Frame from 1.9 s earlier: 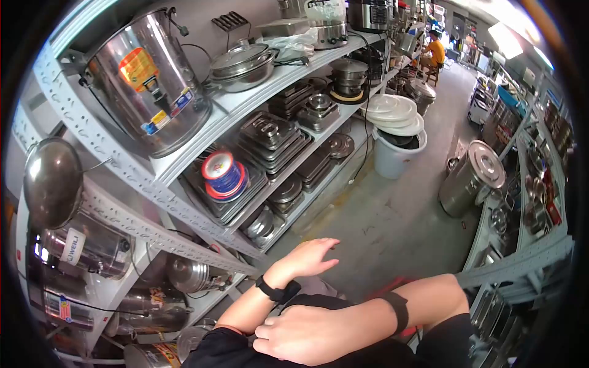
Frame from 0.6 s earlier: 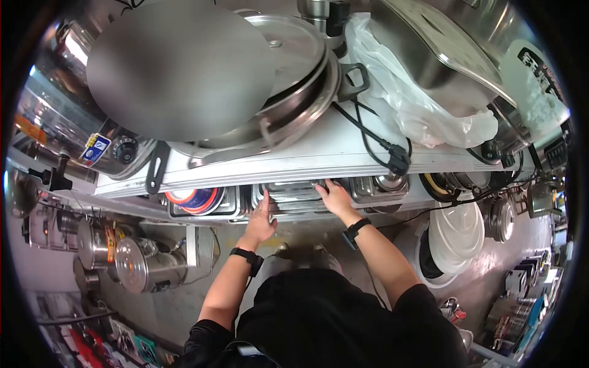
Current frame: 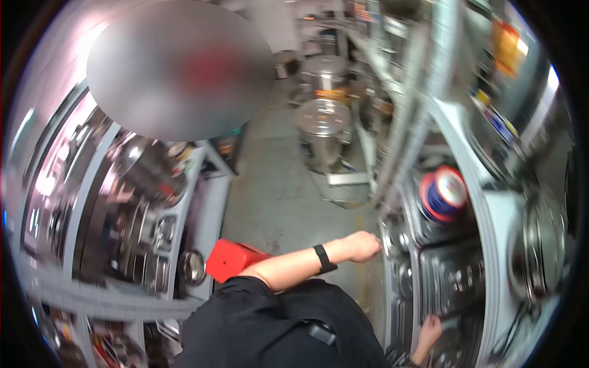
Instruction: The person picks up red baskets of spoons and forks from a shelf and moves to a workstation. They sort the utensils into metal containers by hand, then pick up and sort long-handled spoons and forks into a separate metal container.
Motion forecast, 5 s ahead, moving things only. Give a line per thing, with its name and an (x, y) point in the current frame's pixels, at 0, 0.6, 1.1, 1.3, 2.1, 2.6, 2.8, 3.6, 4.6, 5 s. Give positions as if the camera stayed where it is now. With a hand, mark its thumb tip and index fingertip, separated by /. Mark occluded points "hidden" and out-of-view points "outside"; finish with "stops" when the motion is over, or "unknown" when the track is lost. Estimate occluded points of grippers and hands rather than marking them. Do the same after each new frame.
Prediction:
red basket of round soup spoons: hidden (201, 72) (201, 72) (201, 72) (201, 72) (201, 72) (201, 72) (201, 72) (211, 65) (206, 69)
left hand: (372, 257)/(373, 253) (217, 242)/(215, 241) (211, 221)/(211, 220) (217, 191)/(216, 184) (226, 115)/(226, 114) (227, 77)/(227, 76) (229, 76)/(228, 75) (212, 66)/(207, 64) (222, 67)/(222, 66) (214, 71)/(214, 71)
right hand: (427, 316)/(430, 317) (282, 208)/(287, 209) (273, 181)/(274, 176) (290, 163)/(287, 151) (277, 97)/(278, 95) (273, 73)/(274, 72) (279, 69)/(279, 68) (239, 54)/(238, 54) (217, 63)/(217, 61) (218, 63)/(217, 61)

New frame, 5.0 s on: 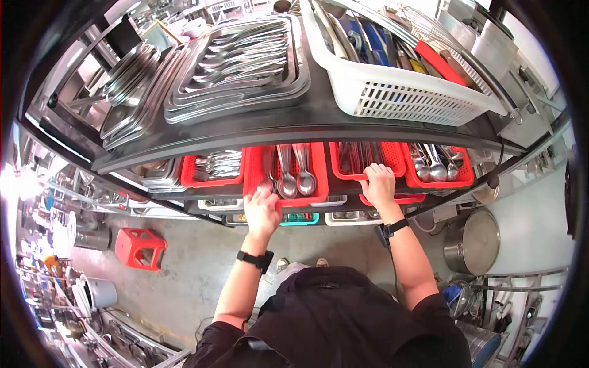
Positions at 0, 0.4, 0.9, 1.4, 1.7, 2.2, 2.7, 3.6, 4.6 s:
red basket of round soup spoons: (286, 166) (287, 156) stops
red basket of long-handled spoons: (365, 157) (365, 155) (369, 175) (371, 184) (371, 182) (367, 182) (365, 182) (367, 183) (366, 153)
left hand: (278, 204)/(275, 204) (277, 183)/(274, 181) (280, 179)/(274, 180) (283, 183)/(277, 172) (340, 239)/(348, 214) (341, 231)/(344, 226) (343, 229)/(344, 225) (342, 232)/(345, 224) (299, 184)/(289, 173)
right hand: (362, 179)/(367, 176) (363, 178)/(366, 175) (364, 216)/(368, 213) (365, 232)/(369, 228) (365, 229)/(369, 227) (353, 200)/(368, 207) (357, 201)/(363, 204) (368, 208)/(374, 206) (358, 179)/(369, 175)

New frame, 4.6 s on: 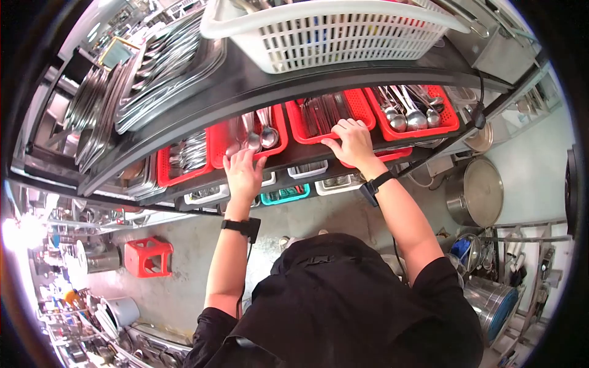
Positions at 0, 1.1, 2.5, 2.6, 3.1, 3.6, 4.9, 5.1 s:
left hand: (264, 158)/(254, 150) (190, 181)/(183, 179) (185, 179)/(182, 178) (186, 179)/(182, 177) (186, 180)/(182, 177) (193, 183)/(182, 168) (232, 168)/(230, 157) unknown
right hand: (324, 142)/(336, 135) (247, 163)/(249, 160) (249, 162)/(251, 157) (247, 162)/(249, 158) (246, 161)/(249, 155) (283, 150)/(297, 135) (317, 143)/(334, 134) (317, 146)/(332, 136)

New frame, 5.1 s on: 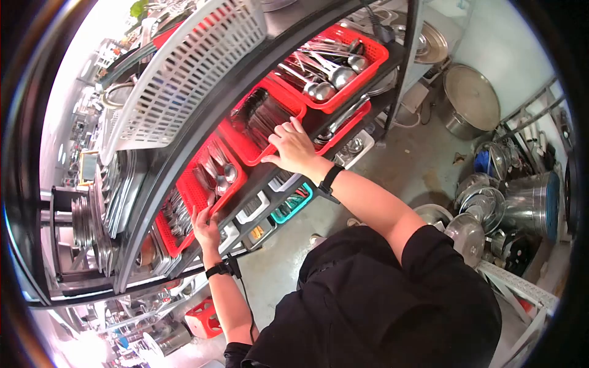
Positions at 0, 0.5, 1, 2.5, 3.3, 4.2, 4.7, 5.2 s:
wide white cutlery basket: (227, 236) (227, 236) (227, 236) (227, 236) (228, 248) (220, 245) (214, 251) (215, 252)
right hand: (265, 160)/(274, 143) (313, 102)/(329, 87) (309, 101)/(328, 93) (321, 199)/(323, 190) (325, 255)/(327, 246) (334, 267)/(337, 259) (344, 258)/(347, 251) (374, 236)/(377, 228)

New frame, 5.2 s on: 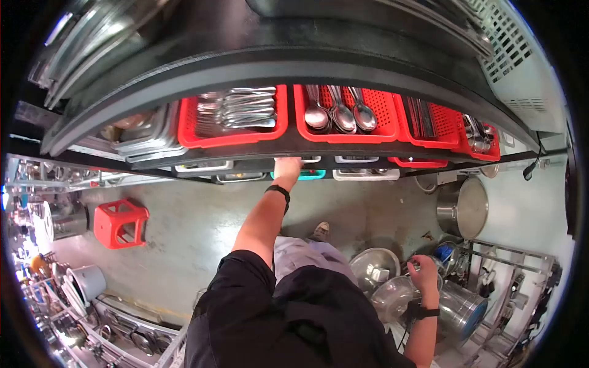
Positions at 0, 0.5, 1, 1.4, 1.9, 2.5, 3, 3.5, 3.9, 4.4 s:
small white cutlery basket: (300, 159) (284, 177) (272, 163) (273, 161) stops
small lavender-gray cutlery basket: (356, 159) (356, 159) (356, 159) (356, 159) (354, 160) (344, 173) (327, 161) (326, 162) (322, 161) (328, 156)
left hand: (303, 166)/(296, 163) (285, 199)/(285, 199) (274, 166)/(271, 167) (274, 170)/(268, 153) (240, 236)/(241, 229) (231, 235)/(232, 228) (246, 194)/(251, 178) (252, 179)/(256, 163) (250, 183)/(256, 161) (243, 202)/(246, 188)
right hand: (409, 265)/(414, 260) (402, 246)/(405, 240) (390, 264)/(396, 258) (367, 256)/(374, 249) (351, 153)/(352, 164) (344, 188)/(347, 186) (326, 165)/(331, 172) (322, 165)/(337, 168) (319, 161)/(334, 167) (341, 181)/(344, 181)

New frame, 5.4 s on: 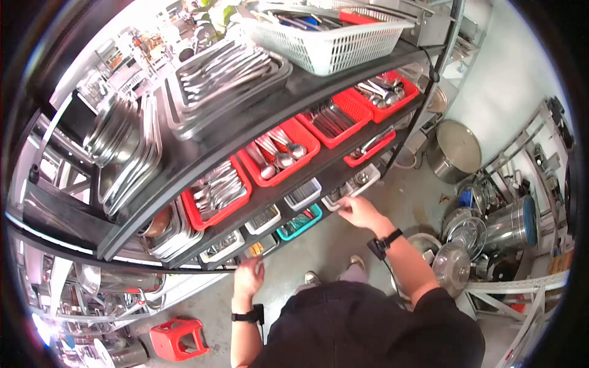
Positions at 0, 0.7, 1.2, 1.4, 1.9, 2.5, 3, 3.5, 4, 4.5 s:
left hand: (261, 267)/(261, 259) (358, 238)/(356, 231) (329, 271)/(324, 266) (295, 298)/(290, 293) outside/(242, 367) outside outside outside (146, 362)/(146, 357) outside
right hand: (340, 213)/(341, 205) (402, 206)/(401, 200) (366, 222)/(362, 216) (342, 236)/(337, 230) (239, 313)/(235, 306) (187, 330)/(185, 325) (138, 346)/(136, 343) (141, 335)/(139, 329) (170, 363)/(169, 359) outside

